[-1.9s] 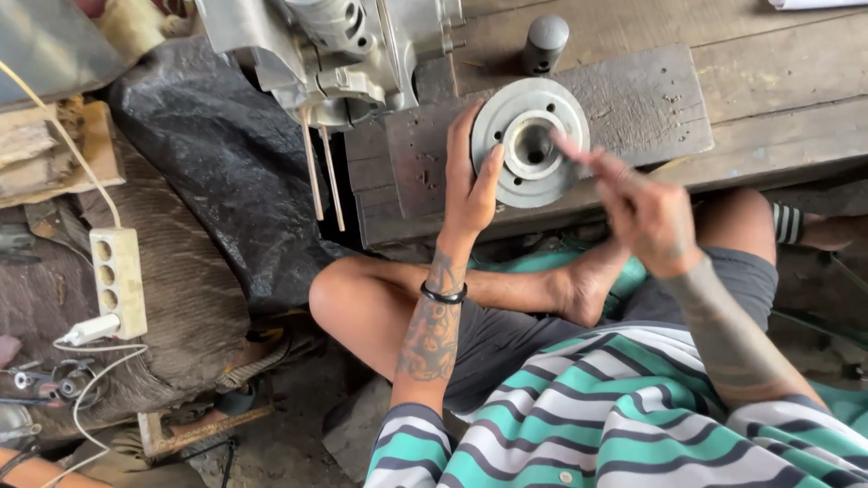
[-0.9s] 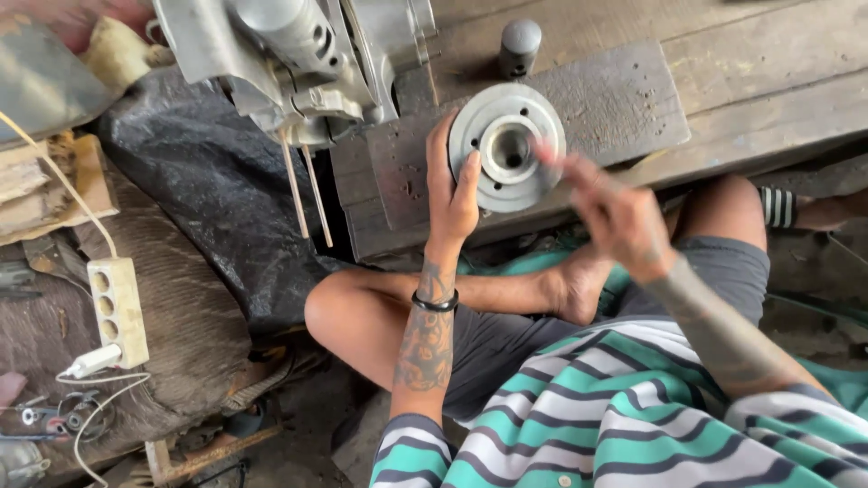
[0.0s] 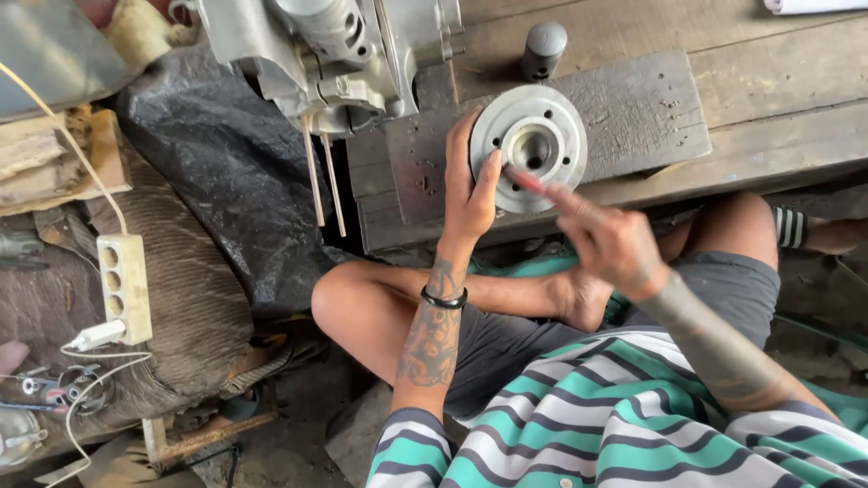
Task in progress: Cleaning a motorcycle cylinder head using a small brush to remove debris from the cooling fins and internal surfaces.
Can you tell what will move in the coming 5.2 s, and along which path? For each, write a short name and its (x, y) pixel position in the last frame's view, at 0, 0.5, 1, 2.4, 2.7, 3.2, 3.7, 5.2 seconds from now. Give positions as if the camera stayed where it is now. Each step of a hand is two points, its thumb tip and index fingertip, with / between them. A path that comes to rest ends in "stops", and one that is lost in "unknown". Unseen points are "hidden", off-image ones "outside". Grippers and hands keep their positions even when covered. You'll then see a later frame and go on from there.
small red brush: (553, 195) (561, 165) (572, 135) (626, 145) (652, 149) (615, 200) (654, 142) (588, 89)
left hand: (494, 150)/(476, 105) (479, 155)/(477, 106) (464, 162)/(474, 105) (501, 152)/(484, 108) (503, 151)/(483, 105) (517, 154)/(488, 105) (520, 158)/(486, 108) (500, 123)/(497, 93)
right hand: (574, 211)/(561, 180) (565, 204)/(553, 168) (575, 175)/(558, 141) (625, 177)/(615, 147) (651, 174)/(637, 148) (631, 203)/(621, 179) (659, 169)/(650, 149) (595, 68)/(607, 88)

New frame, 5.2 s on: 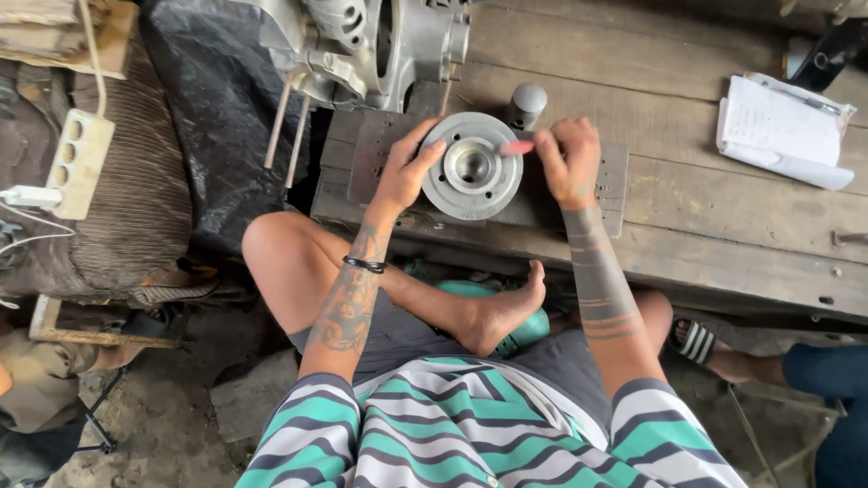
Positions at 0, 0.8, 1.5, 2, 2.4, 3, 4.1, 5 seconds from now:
small red brush: (537, 145) (543, 134) (531, 156) (529, 152) (528, 156) (542, 143) (542, 168) (551, 155)
left hand: (445, 139)/(455, 116) (434, 144)/(447, 111) (436, 144)/(447, 114) (435, 145)/(445, 115) (434, 144)/(446, 115) (434, 146)/(446, 119) (450, 158)/(446, 115) (448, 156)/(445, 114)
right hand: (545, 129)/(554, 150) (546, 132)/(555, 154) (538, 142)/(551, 157) (535, 139)/(547, 159) (534, 142)/(548, 166) (543, 131)/(561, 164) (543, 160)/(563, 182) (560, 145)/(566, 174)

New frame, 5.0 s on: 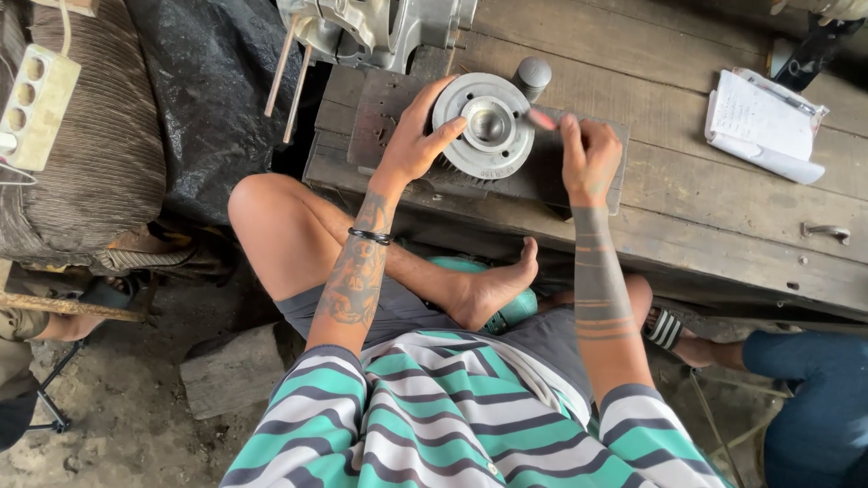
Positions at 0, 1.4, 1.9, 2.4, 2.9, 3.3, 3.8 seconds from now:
small red brush: (559, 127) (574, 110) (556, 74) (526, 116) (513, 111) (513, 114) (518, 109)
grey metal piston: (530, 79) (563, 169) stops
left hand: (463, 115)/(459, 74) (460, 112)/(460, 75) (459, 114)/(458, 78) (453, 105)/(460, 75) (435, 101)/(438, 68) (440, 102)/(444, 69) (440, 99)/(447, 68)
right hand: (570, 116)/(572, 148) (550, 161)/(588, 145) (569, 71)/(575, 113) (536, 103)/(565, 127) (527, 106)/(546, 122) (516, 100)/(564, 125) (524, 97)/(563, 120)

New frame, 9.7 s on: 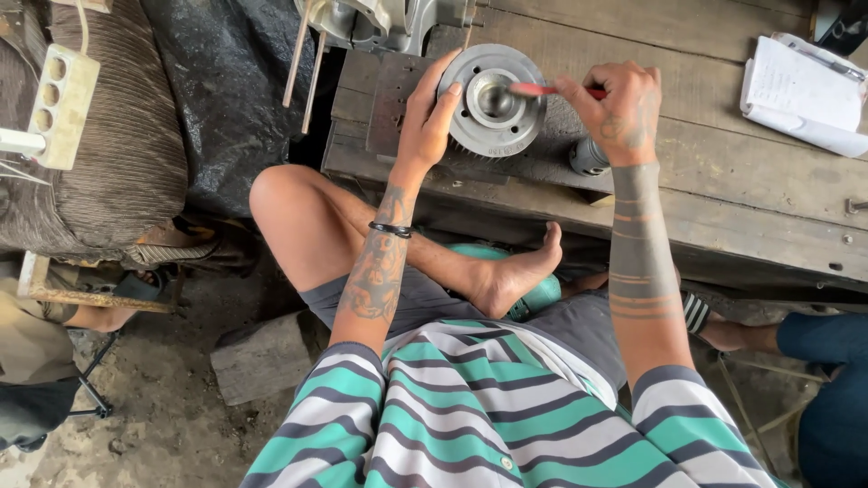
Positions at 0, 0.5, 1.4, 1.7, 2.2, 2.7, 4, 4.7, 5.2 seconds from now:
left hand: (456, 85)/(462, 51) (457, 84)/(462, 51) (466, 97)/(458, 56) (467, 94)/(461, 63) (464, 91)/(456, 61) (467, 103)/(458, 62) stops

